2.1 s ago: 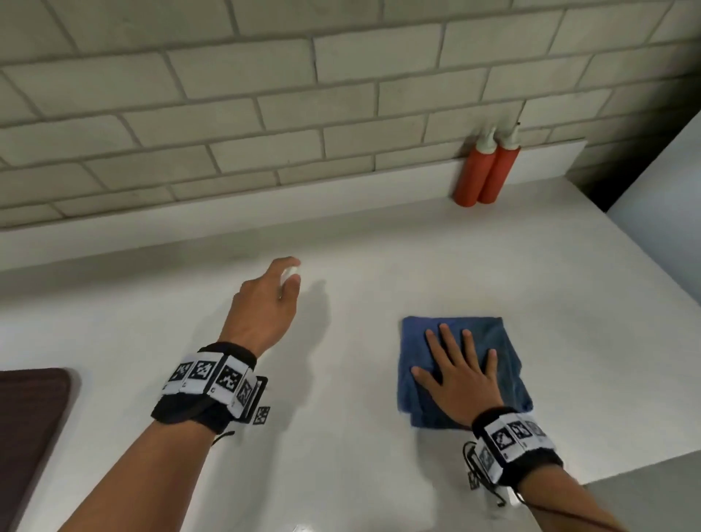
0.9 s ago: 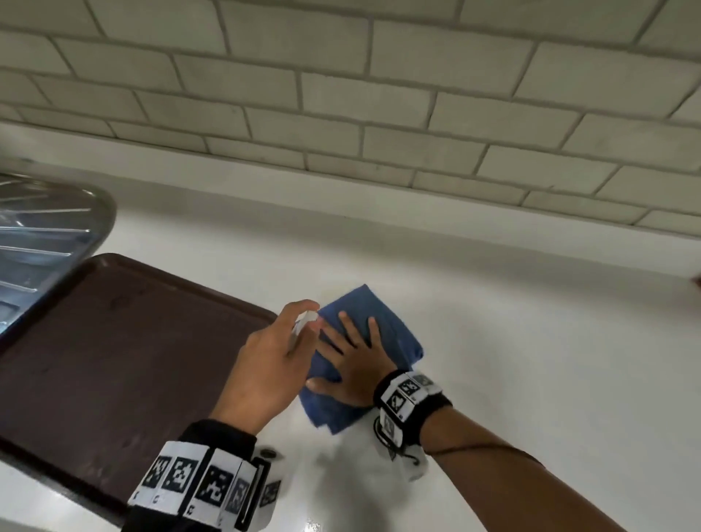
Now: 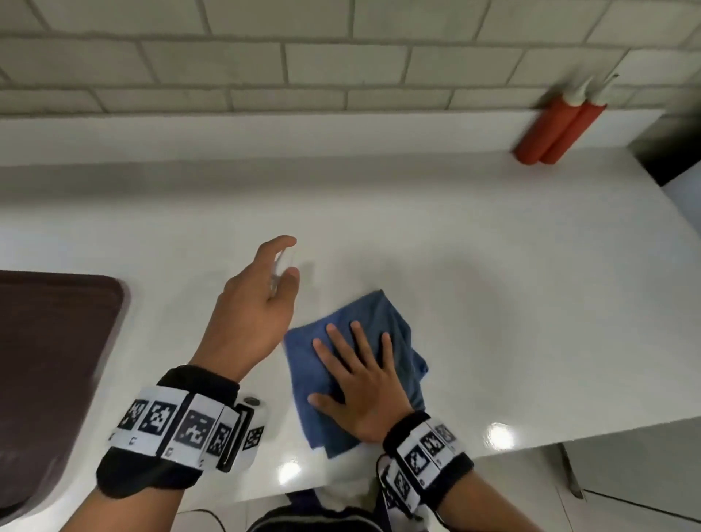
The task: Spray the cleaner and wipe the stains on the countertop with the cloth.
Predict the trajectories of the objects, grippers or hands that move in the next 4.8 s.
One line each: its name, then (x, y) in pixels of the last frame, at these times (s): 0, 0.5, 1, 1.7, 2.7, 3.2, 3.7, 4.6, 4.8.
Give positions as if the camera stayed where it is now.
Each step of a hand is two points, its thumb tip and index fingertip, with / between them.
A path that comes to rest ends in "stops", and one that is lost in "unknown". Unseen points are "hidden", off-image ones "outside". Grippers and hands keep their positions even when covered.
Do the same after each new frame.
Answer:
blue cloth: (353, 367) (602, 405) (684, 351) (437, 298) (191, 379) (209, 374) (293, 397) (321, 477) (316, 493)
small clear spray bottle: (278, 272) (632, 234) (606, 192) (348, 200) (14, 302) (34, 334) (133, 354) outside outside
left hand: (296, 269)/(303, 240) (543, 238)/(542, 224) (529, 199)/(523, 190) (328, 214)/(329, 194) (75, 299)/(82, 273) (99, 324)/(104, 294) (191, 337)/(199, 309) (230, 483)/(232, 446) (218, 515)/(222, 480)
right hand: (310, 397)/(318, 342) (502, 424)/(511, 377) (568, 344)/(573, 310) (374, 334)/(374, 299) (183, 442)/(173, 376) (196, 418)/(199, 351) (260, 420)/(284, 365) (349, 404)/(368, 375) (353, 407)/(356, 399)

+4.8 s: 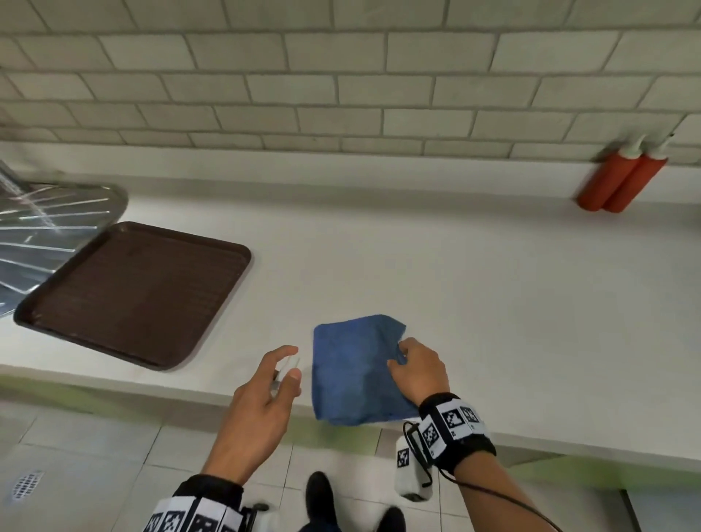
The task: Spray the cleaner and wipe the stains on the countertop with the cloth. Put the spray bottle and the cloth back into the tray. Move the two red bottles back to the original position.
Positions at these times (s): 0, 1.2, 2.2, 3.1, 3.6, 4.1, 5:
blue cloth: (358, 369) (152, 262) (191, 302) (171, 294) stops
small clear spray bottle: (285, 370) (79, 261) (116, 246) (128, 247) stops
left hand: (294, 369)/(301, 348) (80, 259)/(85, 248) (124, 242)/(111, 227) (420, 330)/(432, 294) (573, 353)/(592, 331) unknown
right hand: (393, 360)/(398, 358) (98, 239)/(91, 196) (189, 291)/(203, 273) (468, 352)/(482, 323) (601, 358)/(606, 336) unknown

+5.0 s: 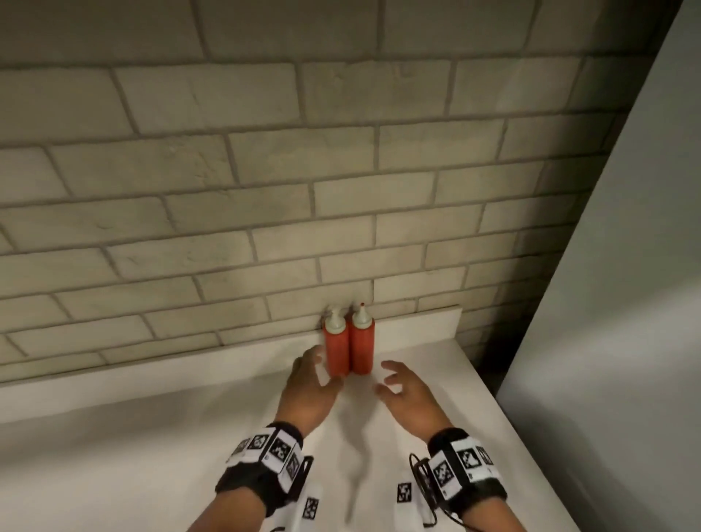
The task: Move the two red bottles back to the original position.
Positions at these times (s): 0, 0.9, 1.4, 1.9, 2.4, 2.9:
red squeeze bottle with white tip: (336, 347) (315, 395) outside outside outside (48, 398)
red squeeze bottle with red tip: (361, 343) (355, 391) outside outside outside (47, 411)
left hand: (341, 378)/(326, 349) (318, 404)/(310, 375) outside outside outside outside
right hand: (372, 389)/(376, 367) (354, 405)/(349, 376) outside/(170, 515) outside outside (8, 415)/(32, 378)

